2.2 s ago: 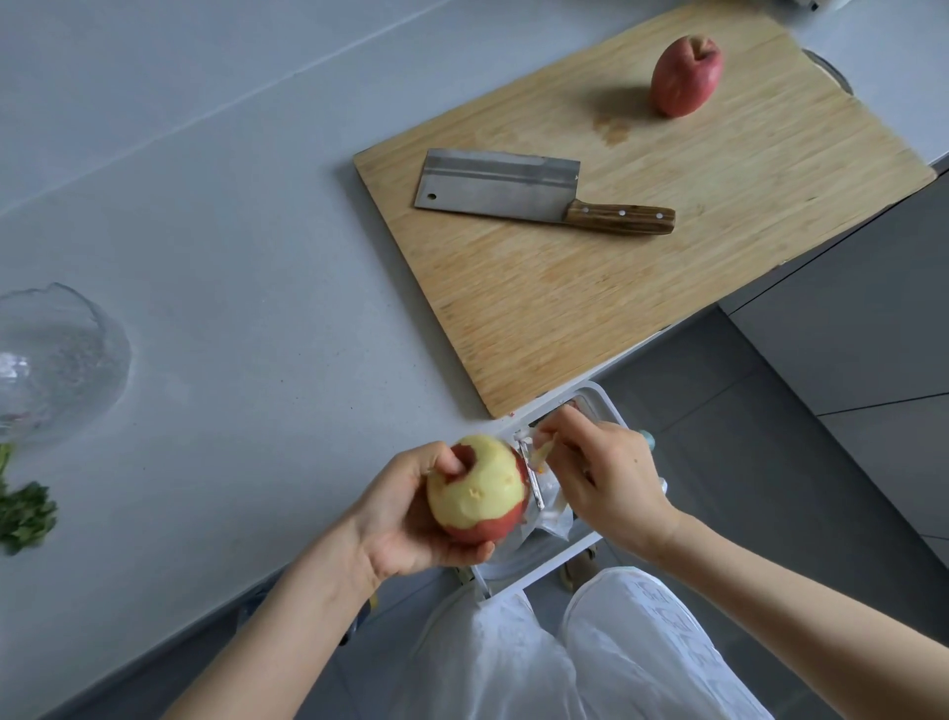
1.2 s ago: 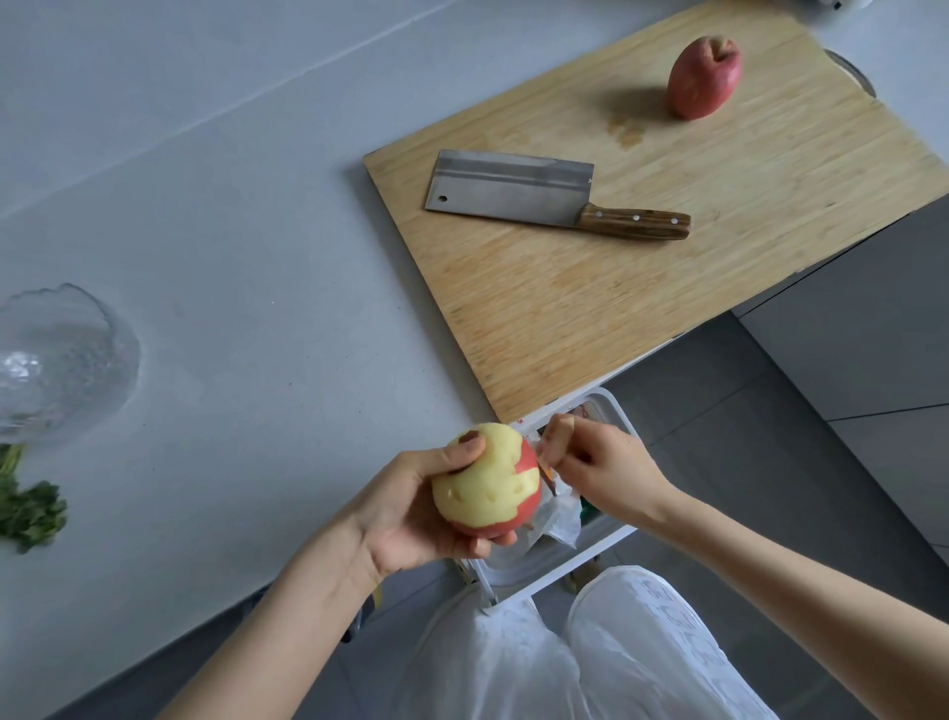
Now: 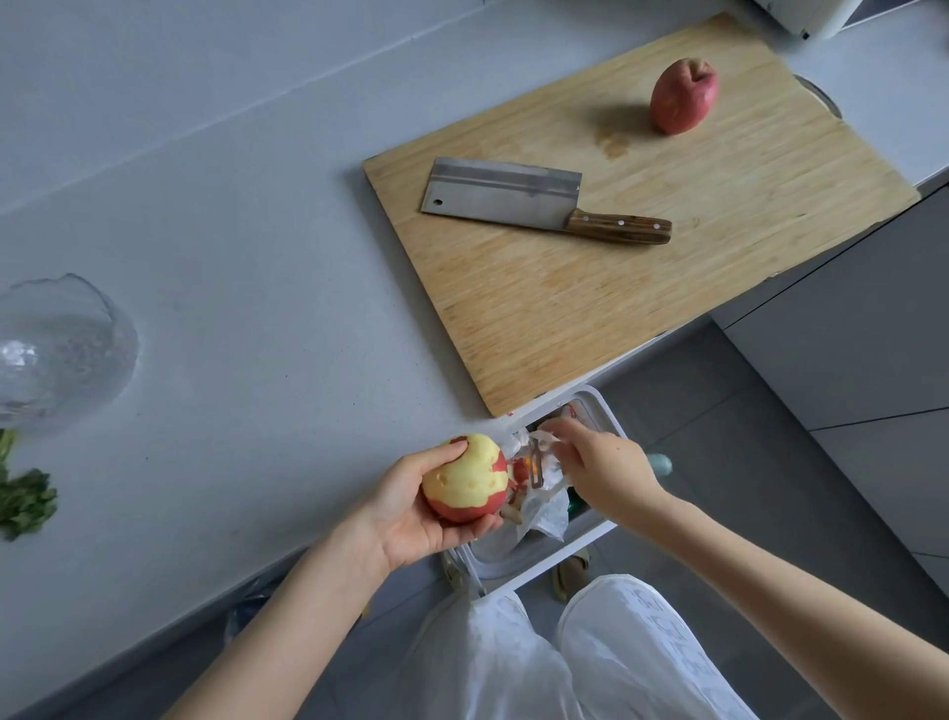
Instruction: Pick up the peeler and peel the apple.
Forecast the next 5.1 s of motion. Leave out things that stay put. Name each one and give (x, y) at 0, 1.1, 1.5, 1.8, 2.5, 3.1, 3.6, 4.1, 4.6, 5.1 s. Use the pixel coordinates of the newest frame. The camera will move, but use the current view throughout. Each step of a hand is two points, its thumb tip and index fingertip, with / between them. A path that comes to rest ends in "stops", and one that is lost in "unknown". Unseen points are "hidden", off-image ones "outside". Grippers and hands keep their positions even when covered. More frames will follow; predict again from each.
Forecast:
partly peeled apple: (466, 480) (470, 469) (490, 458) (474, 449) (458, 440) (463, 448) (469, 468) (477, 454) (472, 474) (496, 454)
white peeler with teal handle: (538, 463) (530, 470) (664, 425) (535, 429) (536, 439) (537, 422) (500, 452) (649, 437) (506, 449) (626, 448)
left hand: (477, 453)/(495, 474) (468, 439)/(499, 457) (500, 447)/(544, 470) (473, 438)/(526, 464) (465, 415)/(529, 456) (466, 421)/(495, 450) (480, 432)/(513, 469) (472, 422)/(498, 439) (479, 439)/(505, 458) (496, 425)/(536, 429)
right hand: (555, 434)/(541, 419) (546, 430)/(557, 447) (560, 420)/(562, 437) (559, 395)/(572, 418) (540, 403)/(559, 421) (547, 384)/(562, 400) (534, 406)/(538, 426) (545, 430)/(548, 440) (533, 407)/(535, 420) (530, 444)/(521, 442)

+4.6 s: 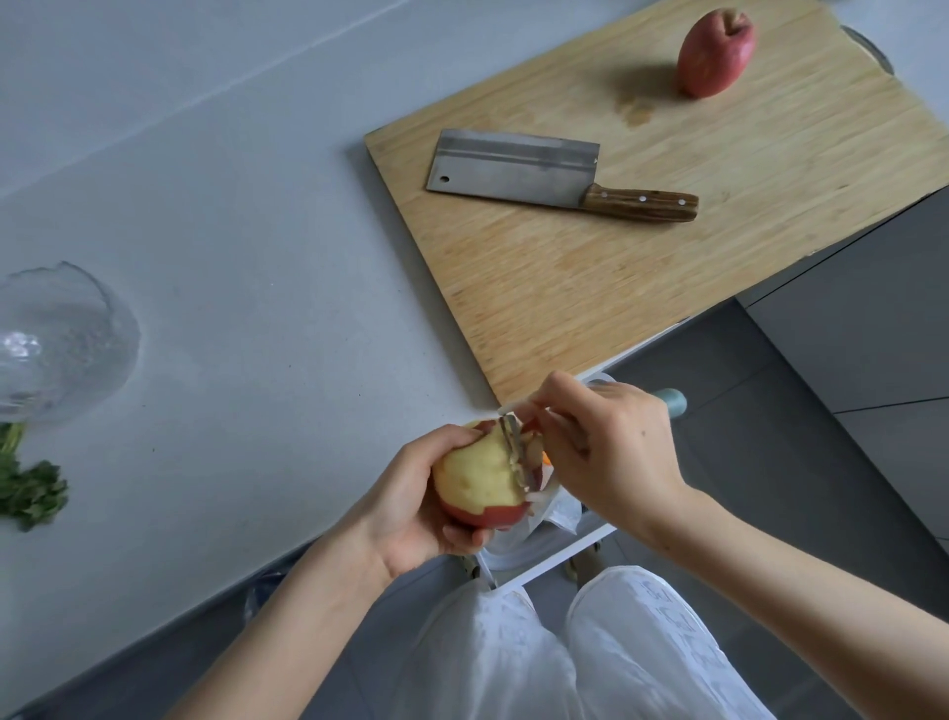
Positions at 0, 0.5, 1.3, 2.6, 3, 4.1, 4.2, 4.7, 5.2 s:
partly peeled apple: (480, 477) (506, 462) (492, 456) (488, 459) (499, 445) (479, 488) (480, 487) (484, 480) (477, 461)
white peeler with teal handle: (517, 450) (646, 445) (590, 471) (530, 443) (665, 456) (533, 467) (538, 478) (647, 470) (547, 432)
left hand: (489, 439)/(516, 459) (506, 432)/(549, 433) (505, 464)/(514, 441) (491, 433)/(524, 452) (499, 428)/(530, 427) (490, 482)/(519, 471) (471, 491)/(513, 463) (482, 478)/(525, 461) (486, 441)/(505, 436)
right hand: (546, 405)/(548, 418) (542, 439)/(533, 437) (561, 434)/(555, 454) (539, 390)/(553, 414) (552, 412)/(556, 441) (544, 416)/(544, 430) (553, 423)/(550, 428) (541, 442)/(540, 465) (552, 410)/(561, 443)

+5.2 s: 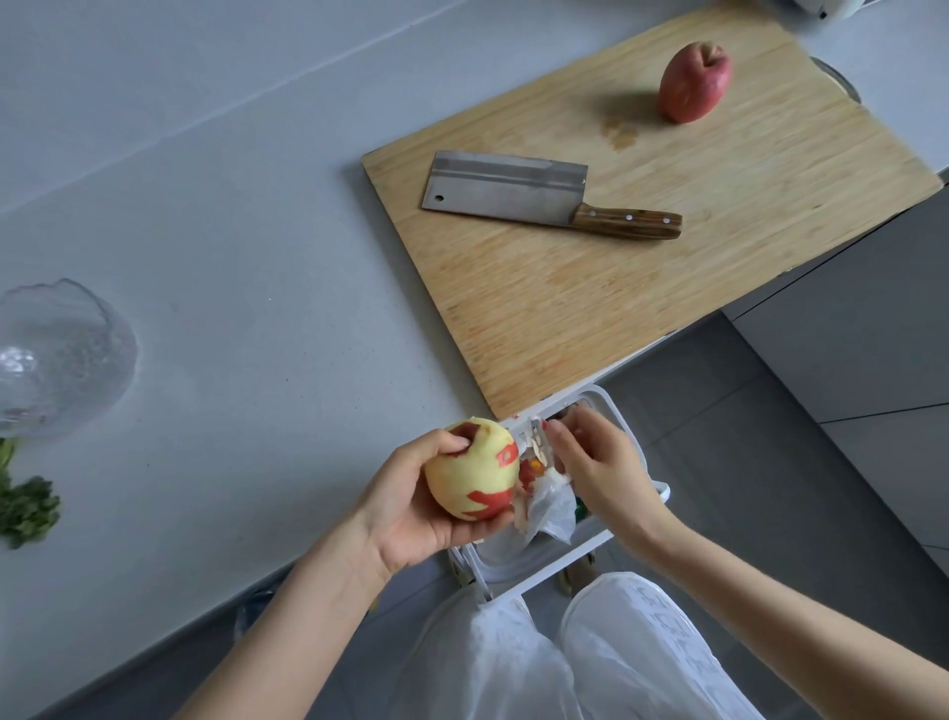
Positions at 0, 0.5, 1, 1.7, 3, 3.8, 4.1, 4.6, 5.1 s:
partly peeled apple: (473, 471) (473, 487) (491, 471) (480, 468) (484, 471) (474, 469) (495, 470) (473, 466) (480, 479)
white peeler with teal handle: (541, 442) (522, 467) (644, 488) (513, 458) (583, 518) (553, 461) (544, 435) (505, 470) (524, 478)
left hand: (482, 451)/(500, 446) (480, 462)/(509, 475) (498, 458)/(541, 460) (485, 446)/(523, 464) (488, 471)/(538, 459) (481, 467)/(529, 478) (492, 463)/(546, 468) (474, 449)/(520, 472) (472, 459)/(513, 482)
right hand: (546, 420)/(555, 452) (532, 420)/(548, 445) (552, 454)/(541, 464) (527, 411)/(536, 429) (547, 490)/(541, 518) (560, 414)/(580, 442) (537, 402)/(543, 446) (521, 416)/(522, 432) (541, 427)/(535, 442)

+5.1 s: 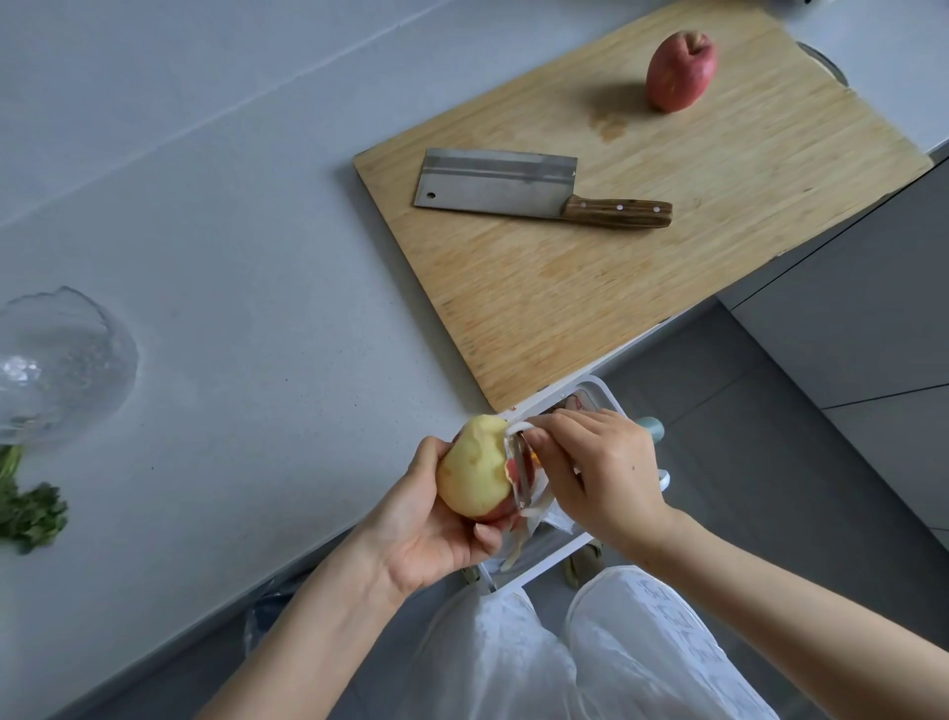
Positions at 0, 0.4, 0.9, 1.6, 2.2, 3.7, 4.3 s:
partly peeled apple: (477, 469) (480, 478) (490, 472) (475, 467) (480, 473) (475, 488) (471, 487)
white peeler with teal handle: (520, 466) (533, 473) (651, 513) (574, 493) (589, 487) (503, 480) (500, 478)
left hand: (470, 449)/(510, 471) (468, 459)/(515, 492) (495, 450)/(526, 467) (475, 445)/(480, 465) (481, 455)/(497, 469) (487, 428)/(528, 477) (488, 426)/(524, 479)
right hand: (535, 414)/(531, 430) (545, 422)/(534, 445) (550, 479)/(556, 505) (535, 470)/(502, 480) (567, 465)/(526, 455) (506, 414)/(506, 427) (506, 419)/(510, 432)

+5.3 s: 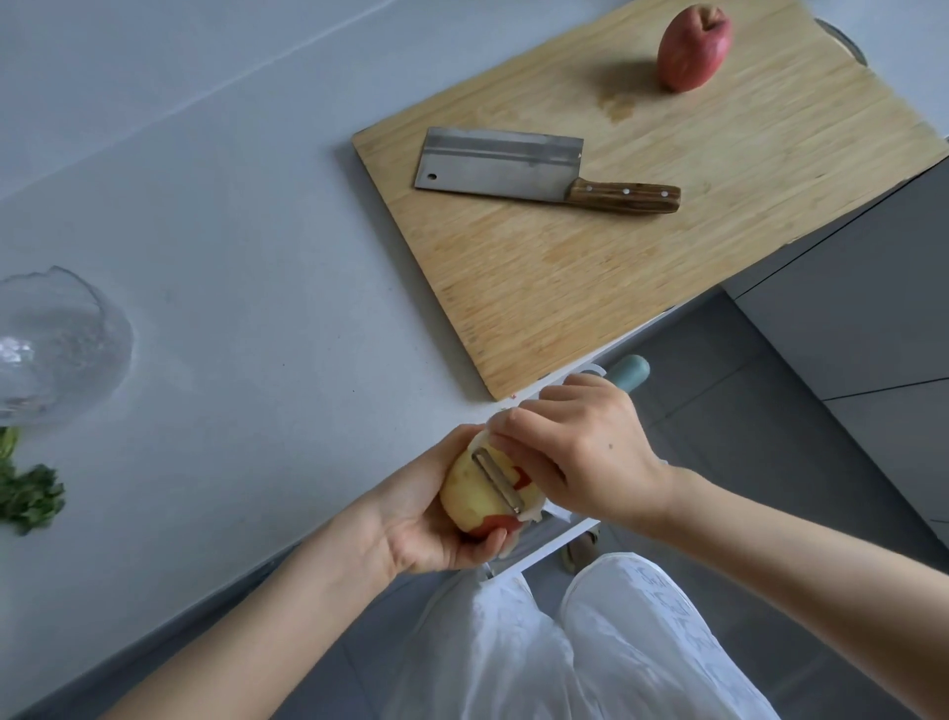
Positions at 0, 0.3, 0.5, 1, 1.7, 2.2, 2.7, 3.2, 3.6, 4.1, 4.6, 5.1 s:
partly peeled apple: (480, 490) (487, 504) (484, 494) (499, 472) (468, 464) (472, 473) (469, 443) (472, 454) (481, 434) (464, 450) (463, 461) (498, 456)
white peeler with teal handle: (500, 481) (508, 493) (548, 474) (567, 489) (563, 470) (498, 457) (515, 435) (513, 439) (644, 463) (512, 441) (522, 450) (562, 481)
left hand: (513, 436)/(539, 497) (516, 452)/(542, 513) (508, 446)/(528, 520) (508, 504)/(504, 426) (462, 446)/(497, 450) (470, 443)/(507, 451) (464, 412)/(507, 437) (465, 425)/(514, 457) (476, 413)/(535, 433) (454, 427)/(507, 451) (448, 431)/(510, 469) (488, 441)/(511, 424)
right hand: (496, 416)/(501, 427) (504, 430)/(507, 437) (546, 424)/(551, 436) (533, 450)/(546, 468) (543, 439)/(524, 452) (514, 408)/(523, 423) (556, 413)/(533, 405) (554, 418)/(535, 413) (553, 428)/(545, 445) (529, 396)/(534, 416) (534, 412)/(544, 426) (526, 431)/(533, 459)

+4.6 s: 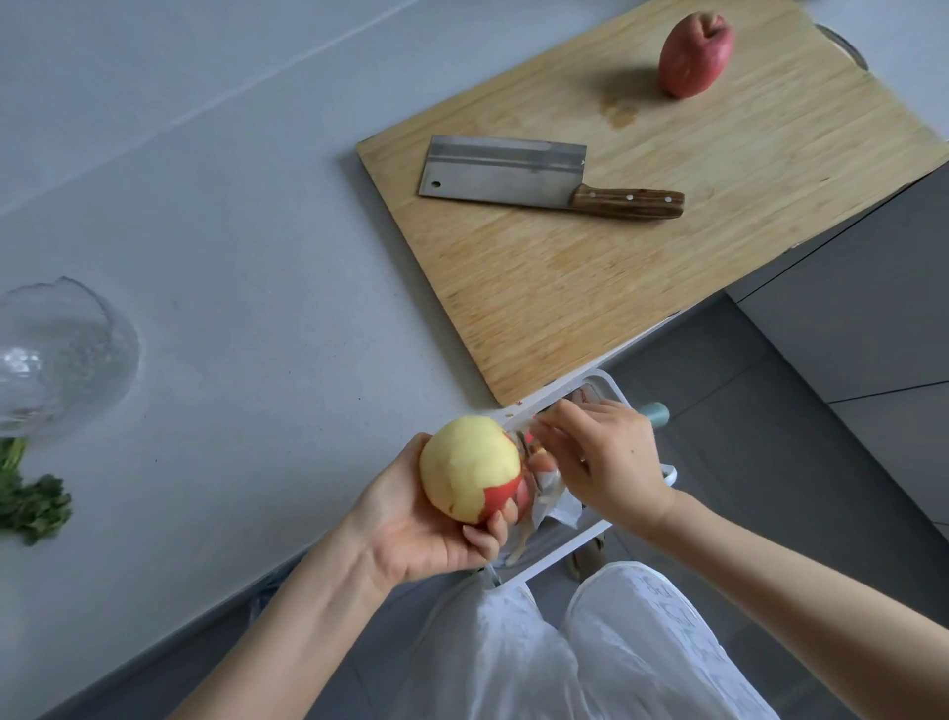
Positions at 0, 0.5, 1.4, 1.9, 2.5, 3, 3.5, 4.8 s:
partly peeled apple: (470, 469) (506, 463) (485, 484) (480, 477) (485, 477) (481, 481) (489, 462) (483, 504)
white peeler with teal handle: (529, 457) (569, 488) (508, 486) (541, 454) (539, 451) (533, 469) (559, 492) (512, 494)
left hand: (455, 438)/(518, 477) (495, 448)/(518, 431) (520, 532)/(512, 463) (503, 525)/(493, 446) (507, 528)/(496, 444) (495, 517)/(514, 452) (521, 525)/(491, 413) (513, 554)/(510, 465)
right hand: (541, 419)/(551, 433) (533, 438)/(540, 466) (509, 439)/(494, 427) (566, 414)/(554, 424) (571, 415)/(552, 422) (559, 414)/(547, 430) (521, 450)/(534, 476) (506, 431)/(517, 441)

